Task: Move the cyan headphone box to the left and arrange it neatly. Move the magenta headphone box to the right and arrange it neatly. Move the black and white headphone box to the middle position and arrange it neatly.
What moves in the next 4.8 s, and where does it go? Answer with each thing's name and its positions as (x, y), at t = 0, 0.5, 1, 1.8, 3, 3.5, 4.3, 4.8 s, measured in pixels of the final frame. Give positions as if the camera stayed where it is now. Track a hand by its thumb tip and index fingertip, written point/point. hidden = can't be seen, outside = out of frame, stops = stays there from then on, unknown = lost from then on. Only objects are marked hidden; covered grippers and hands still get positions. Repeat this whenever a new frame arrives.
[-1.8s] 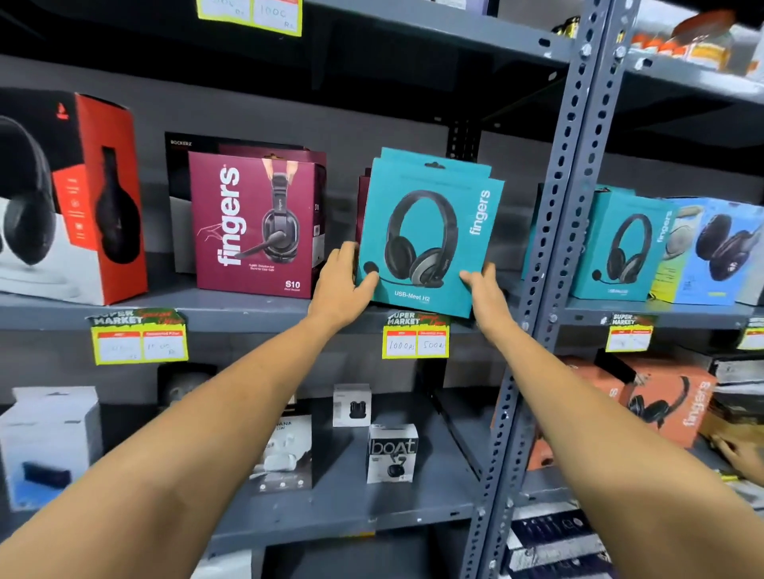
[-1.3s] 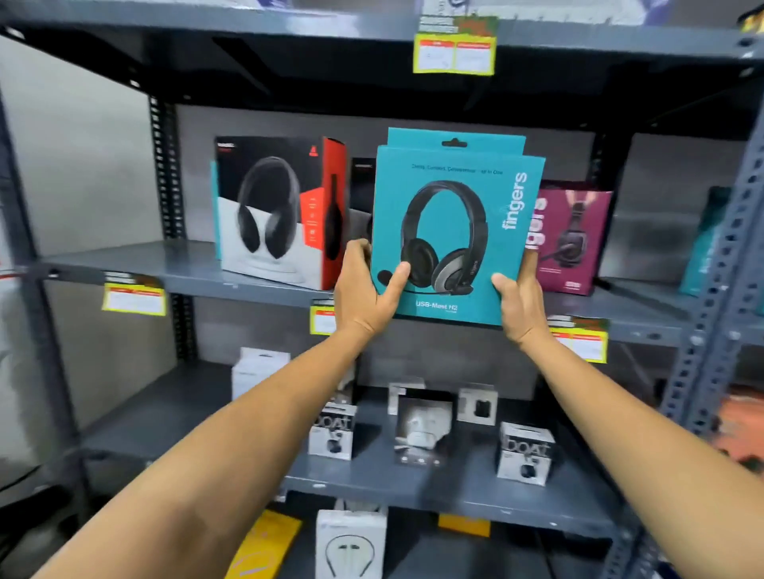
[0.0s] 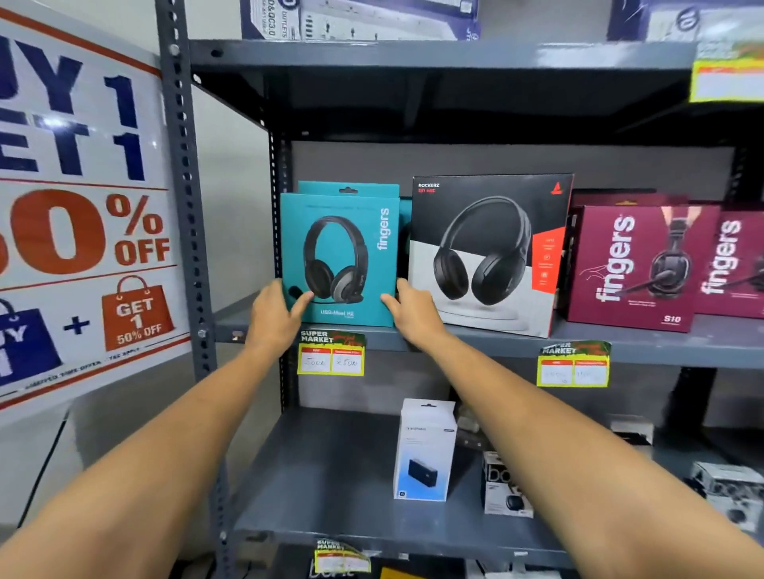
magenta Fingers headphone box: (639, 266) (639, 266) (639, 266) (641, 258) (754, 268) stops
left hand: (311, 293)/(290, 291) (448, 329)/(435, 336) (645, 295)/(597, 272) (628, 281)/(589, 274) (747, 316)/(714, 301) (702, 294)/(703, 294) (466, 285)/(415, 257) (465, 280)/(429, 264)
right hand: (384, 294)/(395, 296) (546, 325)/(578, 350) (681, 301)/(715, 277) (699, 290)/(707, 273) outside outside (524, 286)/(541, 269) (551, 271)/(548, 262)

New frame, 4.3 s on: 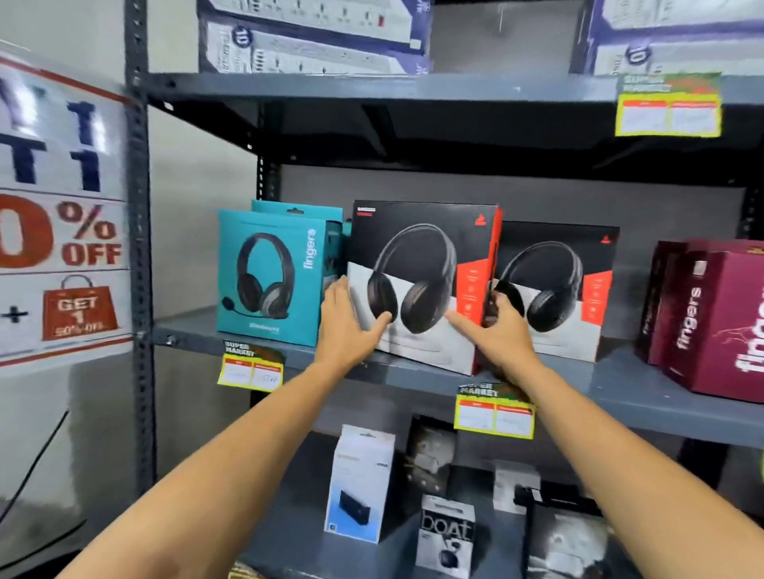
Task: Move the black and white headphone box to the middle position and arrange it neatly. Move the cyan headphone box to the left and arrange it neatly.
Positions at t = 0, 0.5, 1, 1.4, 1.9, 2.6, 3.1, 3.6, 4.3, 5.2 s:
cyan Fingers headphone box: (277, 275) (277, 275) (277, 275) (277, 275) (277, 275) (277, 275) (328, 275) (377, 283) (379, 280) (354, 280)
black and white Rockerz headphone box: (421, 284) (442, 284) (477, 288) (578, 286) (568, 295) (598, 300) (598, 300) (598, 300) (598, 300) (581, 296)
left hand: (388, 312)/(345, 279) (387, 306)/(362, 288) (423, 321)/(388, 293) (520, 323)/(485, 296) (524, 332)/(487, 315) (315, 309)/(301, 285) (297, 280)/(265, 267) (346, 312)/(337, 296) (349, 309)/(344, 302) (539, 338)/(479, 297)
right hand: (447, 318)/(471, 303) (479, 305)/(484, 296) (521, 318)/(521, 304) (629, 321)/(628, 306) (632, 332)/(662, 323) (368, 324)/(391, 318) (318, 301)/(358, 285) (367, 298)/(407, 291) (369, 304)/(391, 300) (601, 330)/(623, 325)

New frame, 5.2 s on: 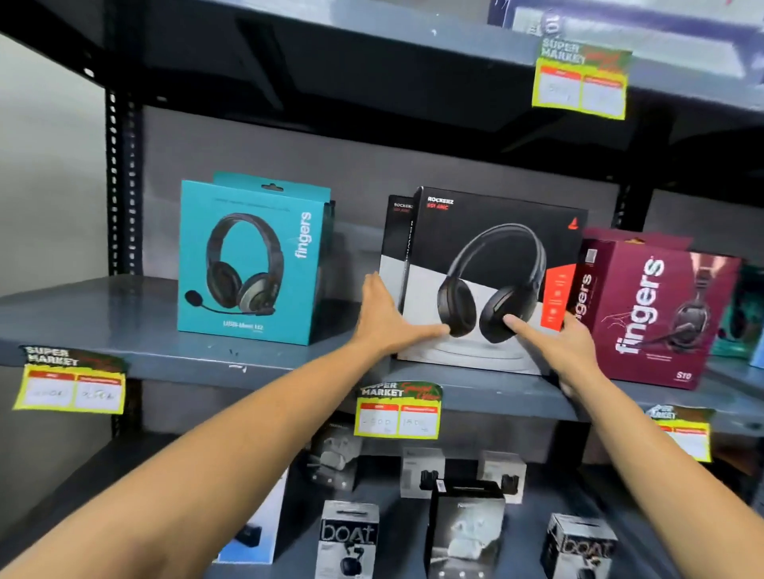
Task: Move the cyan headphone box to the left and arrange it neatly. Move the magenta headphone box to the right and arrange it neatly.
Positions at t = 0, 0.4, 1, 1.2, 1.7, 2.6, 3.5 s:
magenta Fingers headphone box: (657, 310) (657, 310) (657, 310) (657, 310) (657, 310) (657, 310) (617, 308)
black and white Rockerz headphone box: (489, 282) (463, 277) (453, 277) stops
left hand: (450, 328)/(389, 282) (429, 323)/(393, 300) (412, 340)/(390, 310) (416, 355)/(392, 323) (408, 350)/(390, 328) (508, 331)/(482, 328) (635, 358)/(587, 326)
right hand: (508, 318)/(526, 310) (487, 320)/(482, 313) (486, 345)/(485, 325) (487, 358)/(479, 333) (487, 361)/(481, 329) (643, 328)/(660, 322) (666, 346)/(630, 328)

